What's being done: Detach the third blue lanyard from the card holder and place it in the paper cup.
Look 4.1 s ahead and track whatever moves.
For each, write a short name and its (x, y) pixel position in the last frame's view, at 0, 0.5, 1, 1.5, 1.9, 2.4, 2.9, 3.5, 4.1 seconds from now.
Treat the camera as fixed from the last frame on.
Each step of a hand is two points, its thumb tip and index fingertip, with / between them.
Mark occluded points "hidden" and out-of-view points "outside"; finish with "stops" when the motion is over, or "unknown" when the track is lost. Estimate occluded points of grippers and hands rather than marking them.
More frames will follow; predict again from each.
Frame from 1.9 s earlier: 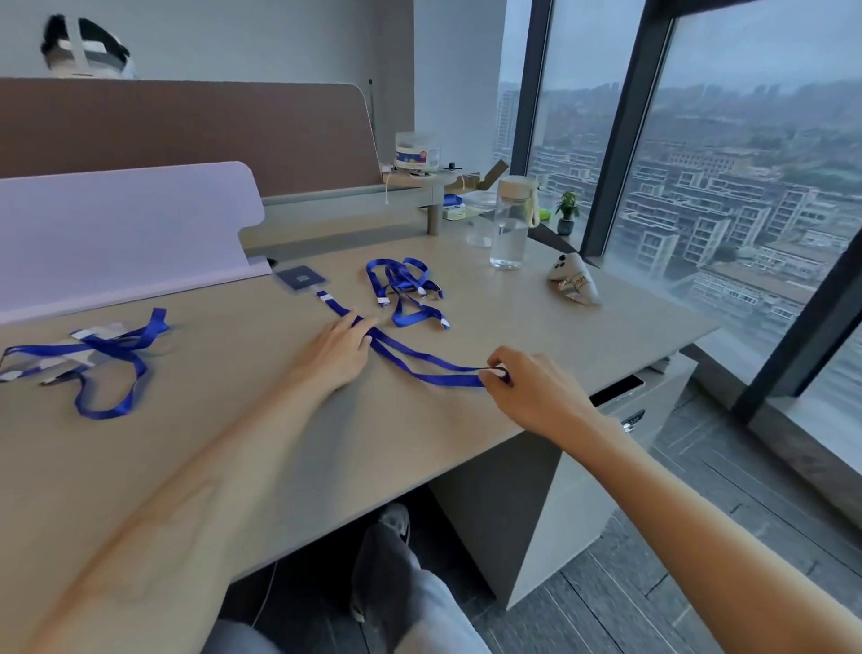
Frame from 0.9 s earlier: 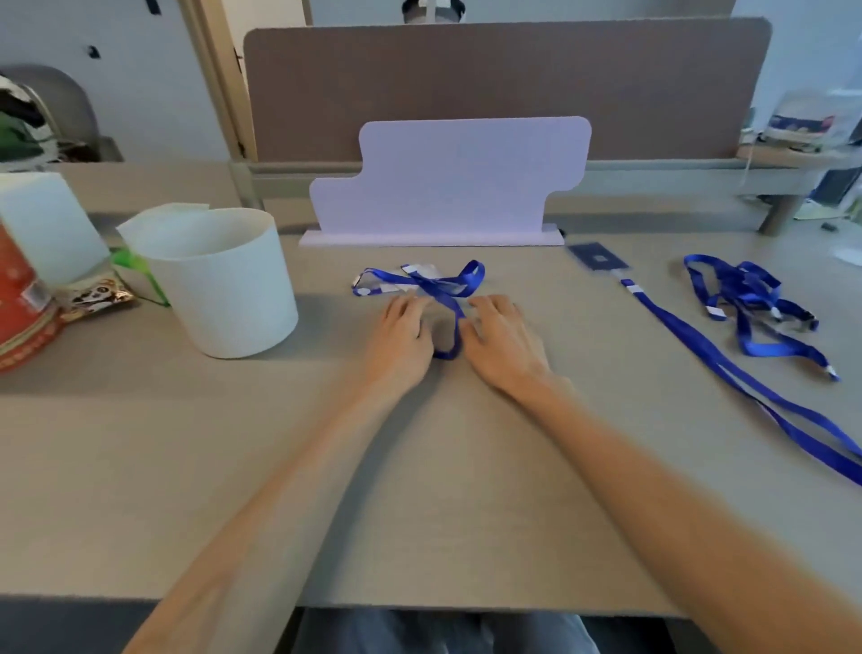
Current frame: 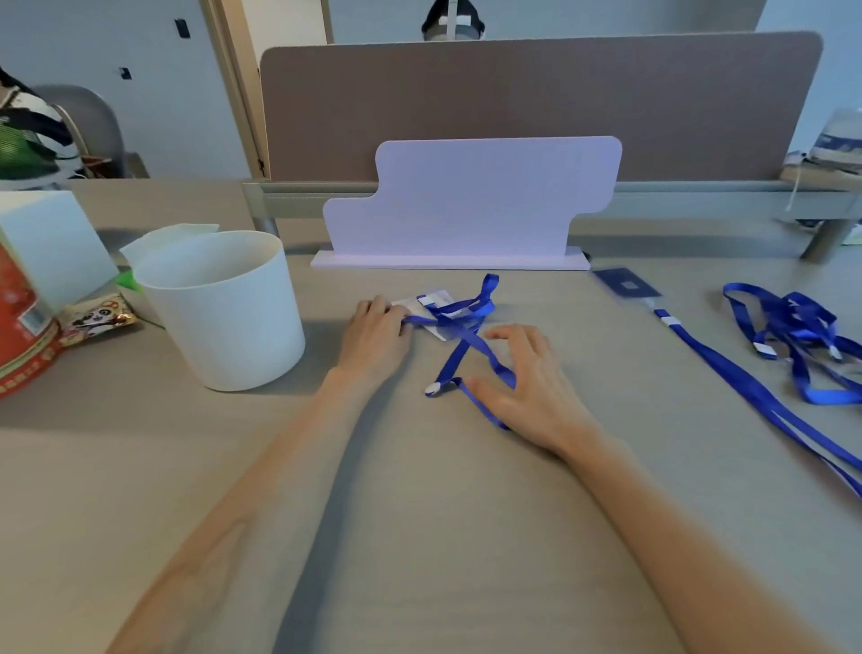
blue lanyard: (471, 348) (454, 332) (451, 326) (482, 339) (476, 346) (561, 316) (561, 309) (496, 355) (461, 357)
clear card holder with white card: (442, 310) (447, 341) (469, 358) (469, 367) (494, 359) (521, 343) (521, 366) (505, 416) (505, 416)
blue lanyard with white badge: (428, 321) (402, 324) (396, 323) (409, 344) (411, 343) (423, 337) (437, 333) (390, 318) (378, 315)
left hand: (402, 321)/(403, 309) (370, 324)/(384, 325) (345, 336)/(363, 305) (375, 343)/(390, 354) (363, 311)/(358, 344) (401, 341)/(407, 321) (410, 344)/(427, 300) (369, 316)/(378, 291) (370, 303)/(383, 291)
right hand: (470, 378)/(478, 346) (473, 376)/(477, 369) (447, 391)/(484, 354) (460, 367)/(470, 370) (501, 356)/(485, 364) (581, 293)/(563, 295) (580, 318)/(566, 311) (570, 364)/(572, 368) (433, 375)/(454, 363)

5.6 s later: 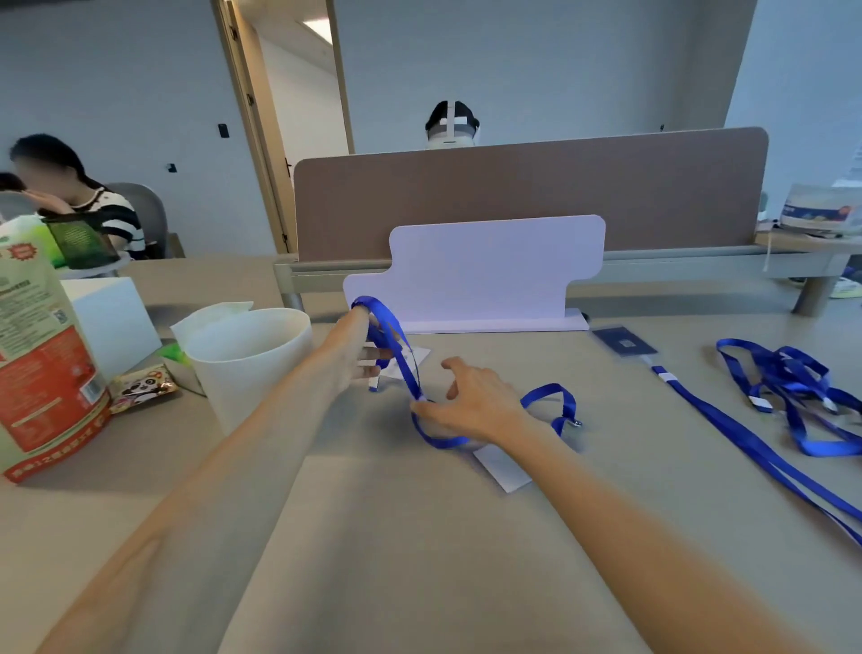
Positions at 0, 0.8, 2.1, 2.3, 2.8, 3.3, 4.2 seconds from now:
blue lanyard: (465, 434) (480, 426) (502, 411) (500, 433) (519, 472) (515, 485) (514, 478)
clear card holder with white card: (504, 465) (504, 465) (421, 507) (420, 505) (410, 509) (455, 448) (465, 432)
blue lanyard with white badge: (384, 330) (411, 363) (435, 430) stops
left hand: (374, 328)/(393, 336) (412, 381)/(403, 326) (464, 459)/(456, 455) (467, 462)/(461, 456) (475, 456)/(447, 448) (476, 456)/(437, 474) (445, 437)/(434, 446)
right hand: (411, 402)/(442, 367) (508, 366)/(489, 360) (512, 438)/(502, 434) (486, 451)/(475, 434) (476, 449)/(470, 457) (473, 455)/(465, 457) (470, 443)/(459, 441)

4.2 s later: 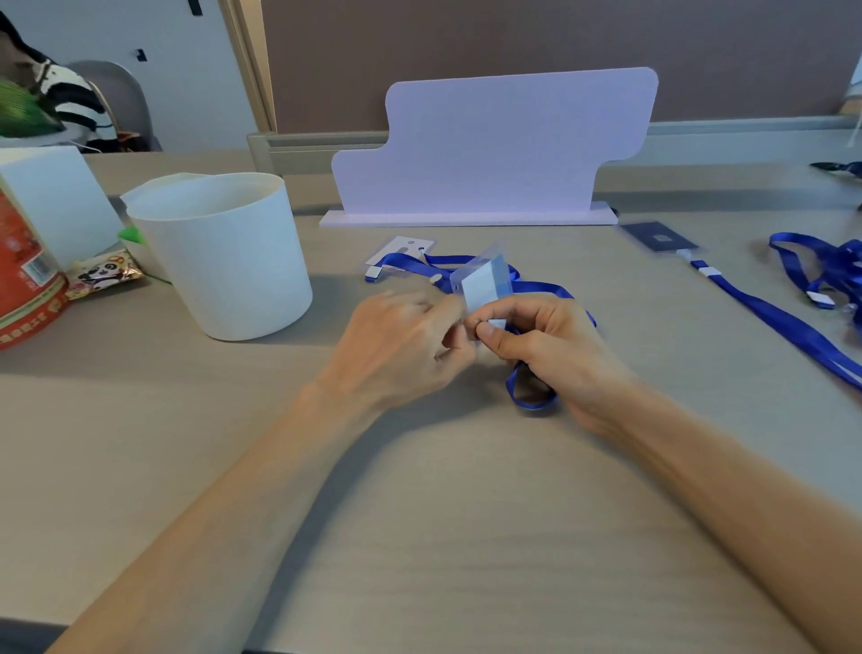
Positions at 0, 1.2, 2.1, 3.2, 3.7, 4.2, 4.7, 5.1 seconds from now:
blue lanyard: (528, 371) (545, 362) (574, 341) (537, 294) (529, 308) (357, 143) (226, 184) hidden
clear card holder with white card: (481, 283) (497, 279) (447, 312) (459, 368) stops
left hand: (449, 319)/(435, 332) (453, 312)/(445, 328) (484, 318)/(478, 299) (435, 305)/(434, 291) (511, 329)/(509, 282) (314, 118)/(351, 121) (168, 150)/(170, 146) (183, 100)/(204, 102)
right hand: (479, 327)/(466, 324) (490, 320)/(485, 320) (518, 299)/(508, 305) (563, 329)/(565, 332) (526, 270)/(531, 258) (381, 134)/(361, 118) (203, 150)/(219, 155) (267, 92)/(255, 89)

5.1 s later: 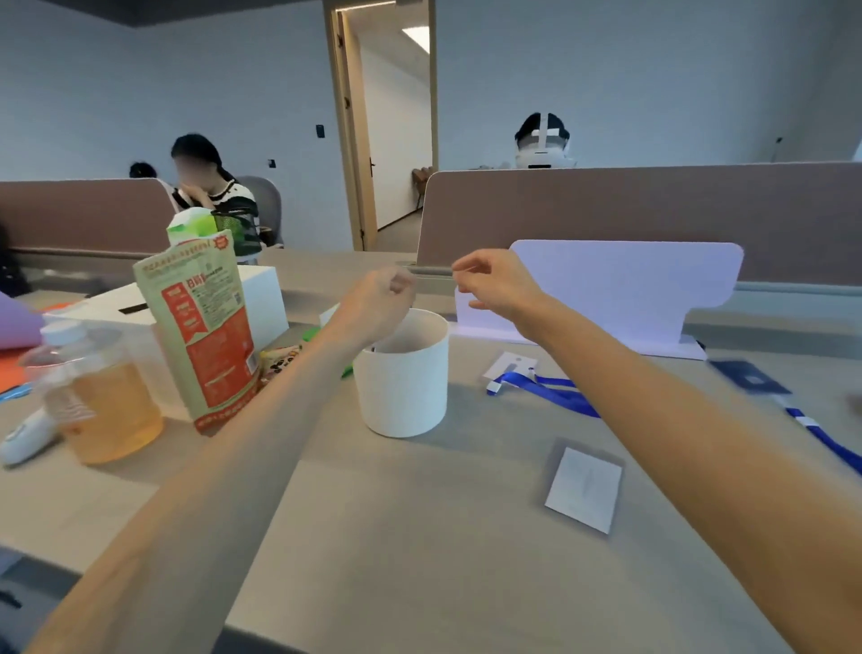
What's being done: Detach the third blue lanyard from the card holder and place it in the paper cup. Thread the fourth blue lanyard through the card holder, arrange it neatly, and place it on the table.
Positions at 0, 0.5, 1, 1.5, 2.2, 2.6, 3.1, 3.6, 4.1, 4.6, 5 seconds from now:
blue lanyard: hidden hidden outside outside outside (860, 414) (565, 409) (559, 443) (527, 425) (553, 408) (589, 452)
left hand: (412, 283)/(418, 278) (624, 377)/(652, 369) outside outside outside (826, 385)/(861, 400) (546, 407)/(544, 388) (518, 452)/(548, 414) (508, 391)/(519, 400) (499, 416)/(475, 370) (601, 406)/(618, 440)
right hand: (461, 276)/(451, 271) (699, 353)/(689, 334) outside outside outside outside (622, 413)/(600, 410) (629, 428)/(612, 407) (562, 449)/(557, 429) (586, 418)/(582, 431) (642, 403)/(623, 407)

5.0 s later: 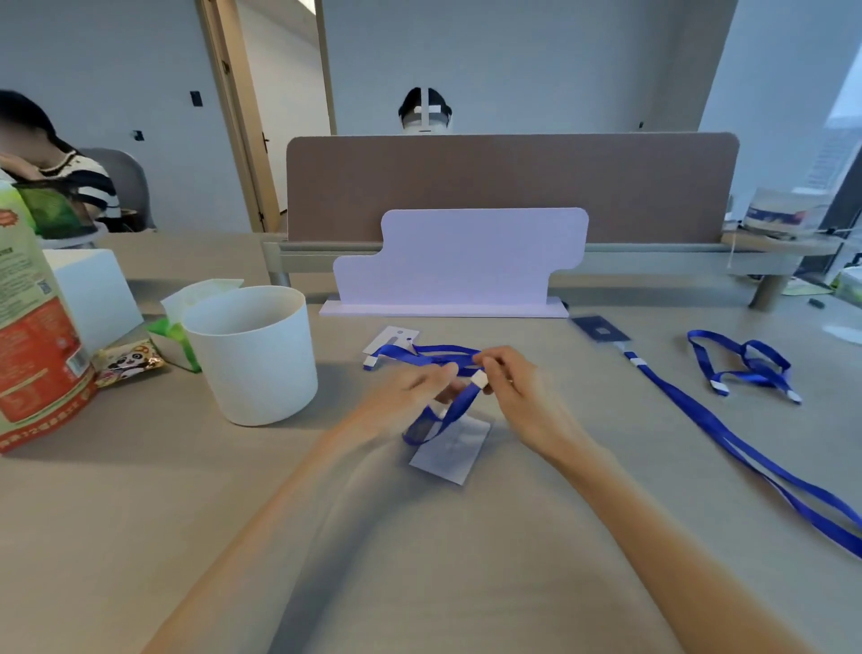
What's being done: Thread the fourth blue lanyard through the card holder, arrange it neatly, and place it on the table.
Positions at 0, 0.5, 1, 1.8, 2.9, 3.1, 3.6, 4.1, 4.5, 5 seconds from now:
clear card holder with white card: (451, 449) (451, 449) (451, 449) (451, 449) (451, 449) (451, 449) (442, 417) (401, 435) (406, 431) (409, 434)
blue lanyard: (444, 411) (481, 374) (477, 335) (433, 342) (491, 418) (500, 431) (483, 394) (467, 384) (477, 394) (478, 396)
left hand: (452, 366)/(470, 396) (509, 349)/(514, 376) (461, 341)/(473, 361) (426, 341)/(415, 360) (377, 405)/(387, 375) (447, 409)/(435, 410) (460, 437)/(450, 405) (432, 423)/(433, 371) (440, 392)/(447, 380) (445, 392)/(451, 383)
right hand: (489, 359)/(475, 364) (534, 312)/(515, 327) (561, 277)/(546, 276) (546, 251)/(534, 256) (568, 312)/(555, 316) (557, 334)/(545, 337) (515, 390)/(512, 403) (478, 399)/(467, 409) (474, 415)/(467, 435) (464, 417)/(460, 441)

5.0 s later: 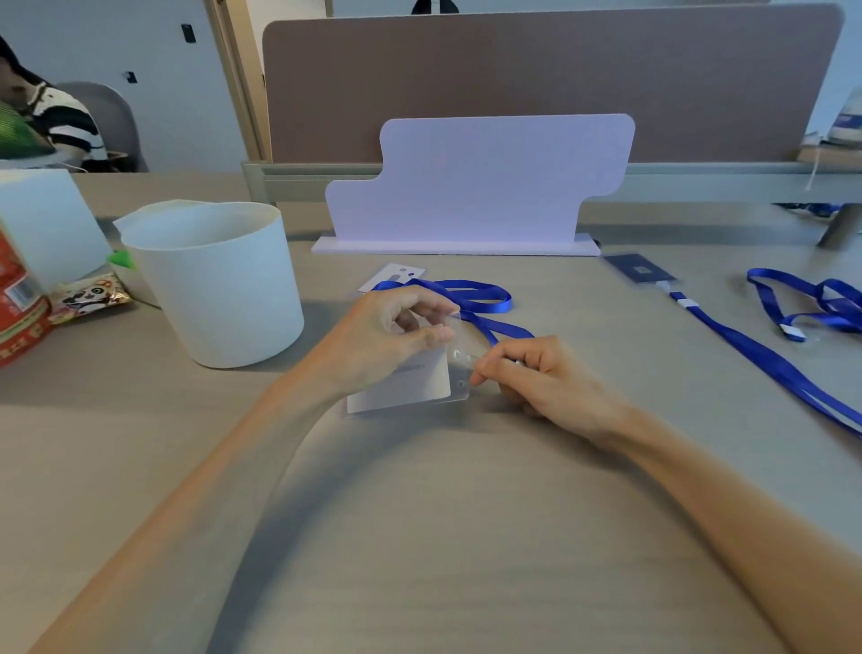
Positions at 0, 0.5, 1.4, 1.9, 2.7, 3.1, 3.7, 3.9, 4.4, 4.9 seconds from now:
clear card holder with white card: (407, 378) (425, 424) (423, 467) (452, 451) (455, 452) (461, 387) (512, 322) (571, 274) (764, 172) (625, 258)
blue lanyard: (496, 332) (501, 334) (503, 350) (523, 366) (518, 345) (536, 349) (568, 421) (594, 420) (693, 448) (827, 469)
left hand: (453, 328)/(462, 315) (457, 357)/(466, 353) (463, 389)/(473, 394) (493, 369)/(501, 377) (485, 366)/(489, 381) (467, 380)/(481, 337) (468, 299)/(448, 281) (552, 299)/(478, 280) (663, 254)/(665, 248) (584, 296)/(583, 302)
right hand: (477, 360)/(472, 387) (477, 352)/(486, 380) (480, 363)/(466, 377) (490, 334)/(494, 344) (486, 360)/(489, 352) (523, 328)/(530, 318) (559, 336)/(545, 352) (613, 293)/(594, 318) (830, 271)/(759, 318) (777, 349)/(736, 364)

